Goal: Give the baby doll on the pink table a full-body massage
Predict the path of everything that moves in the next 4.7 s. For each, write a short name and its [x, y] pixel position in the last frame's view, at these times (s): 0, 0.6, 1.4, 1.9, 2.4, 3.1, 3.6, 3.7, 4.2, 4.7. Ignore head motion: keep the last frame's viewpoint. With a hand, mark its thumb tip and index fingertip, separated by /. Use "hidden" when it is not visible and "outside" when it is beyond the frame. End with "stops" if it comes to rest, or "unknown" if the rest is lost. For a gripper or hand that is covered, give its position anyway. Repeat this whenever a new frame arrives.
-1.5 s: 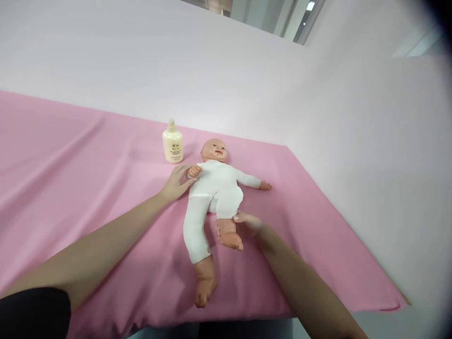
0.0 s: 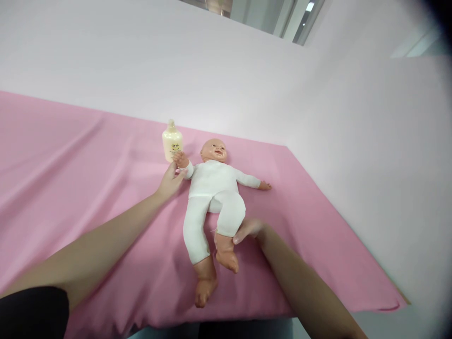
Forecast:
left hand: [188, 169]/[185, 160] [197, 182]/[201, 171] [194, 176]/[193, 167] [195, 177]/[195, 167] [197, 183]/[202, 171] [197, 179]/[196, 167] stops
right hand: [235, 243]/[221, 237] [241, 194]/[231, 209] [234, 212]/[221, 221] [233, 214]/[220, 221] [241, 191]/[231, 208] [231, 217]/[221, 219] [232, 215]/[223, 222] [232, 214]/[225, 223] [233, 213]/[221, 222] [233, 213]/[218, 222]

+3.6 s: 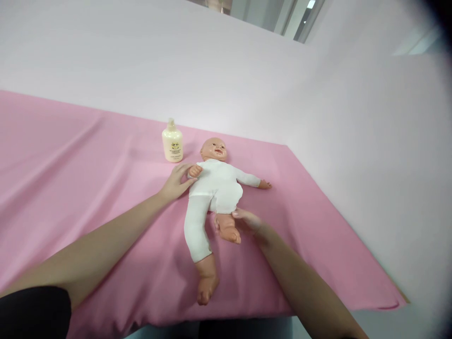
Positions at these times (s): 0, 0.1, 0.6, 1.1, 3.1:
left hand: [197, 178]/[196, 167] [197, 178]/[196, 167] [197, 178]/[196, 167] [197, 178]/[196, 167] [183, 164]/[180, 156]
right hand: [232, 214]/[223, 221] [232, 213]/[225, 222] [233, 212]/[221, 221] [233, 212]/[218, 221] [239, 233]/[220, 234]

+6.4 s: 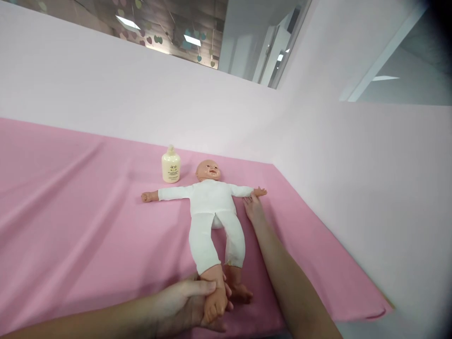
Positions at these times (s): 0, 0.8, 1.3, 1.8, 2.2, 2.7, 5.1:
left hand: [217, 287]/[228, 283] [198, 221]/[202, 241] [207, 283]/[210, 277] [191, 225]/[195, 248] [195, 214]/[202, 235] [189, 290]/[206, 283] [194, 216]/[199, 233]
right hand: [252, 191]/[255, 186] [222, 206]/[220, 196] [251, 192]/[260, 184] [242, 193]/[250, 181] [224, 206]/[224, 195] [254, 193]/[261, 187] [222, 205]/[222, 196]

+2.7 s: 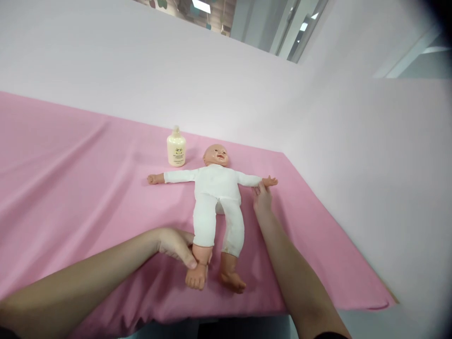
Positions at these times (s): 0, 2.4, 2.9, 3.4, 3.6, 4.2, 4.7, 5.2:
left hand: [192, 270]/[208, 264] [199, 201]/[203, 217] [188, 262]/[203, 267] unknown
right hand: [261, 181]/[269, 176] [227, 191]/[228, 182] [255, 179]/[263, 171] [252, 180]/[259, 172] [230, 190]/[231, 180] [253, 179]/[259, 173] [256, 180]/[259, 176] [231, 190]/[230, 180]

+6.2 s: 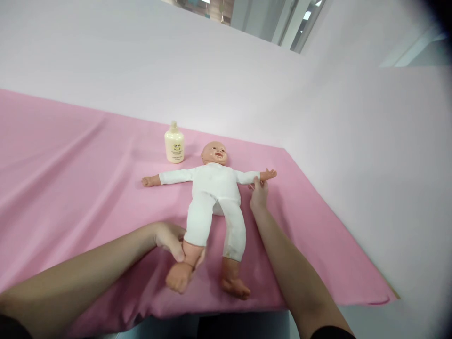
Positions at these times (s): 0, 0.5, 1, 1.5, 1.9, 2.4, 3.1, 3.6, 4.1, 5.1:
left hand: [181, 263]/[195, 269] [194, 194]/[198, 209] [189, 213]/[198, 229] [180, 272]/[197, 273] [191, 193]/[196, 209] [187, 212]/[197, 229] [179, 207]/[189, 232] [195, 195]/[201, 215] [192, 262]/[205, 268] [196, 191]/[202, 211]
right hand: [256, 176]/[259, 173] [230, 186]/[232, 177] [237, 182]/[242, 171] [257, 177]/[258, 174] [231, 185]/[235, 175] [239, 180]/[246, 170] [252, 176]/[258, 171] [230, 186]/[232, 177] [259, 179]/[262, 174] [228, 187]/[228, 179]

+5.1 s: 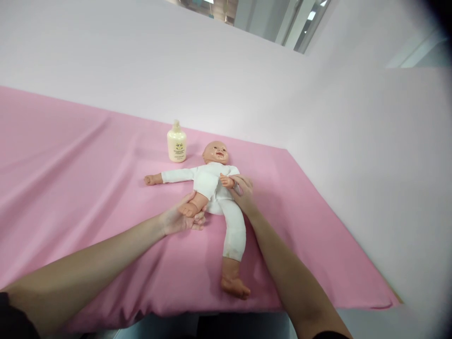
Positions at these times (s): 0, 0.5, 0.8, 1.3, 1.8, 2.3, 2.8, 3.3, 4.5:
left hand: [197, 190]/[203, 210] [192, 242]/[204, 255] [189, 232]/[202, 254] [195, 189]/[204, 210] [188, 236]/[201, 256] [190, 213]/[198, 235] [196, 193]/[205, 212] unknown
right hand: [229, 186]/[229, 178] [257, 176]/[262, 172] [259, 177]/[262, 175] [231, 187]/[230, 179] [251, 177]/[259, 169] [253, 177]/[260, 170] [232, 187]/[232, 179] [259, 178]/[267, 173] [233, 187]/[229, 179]

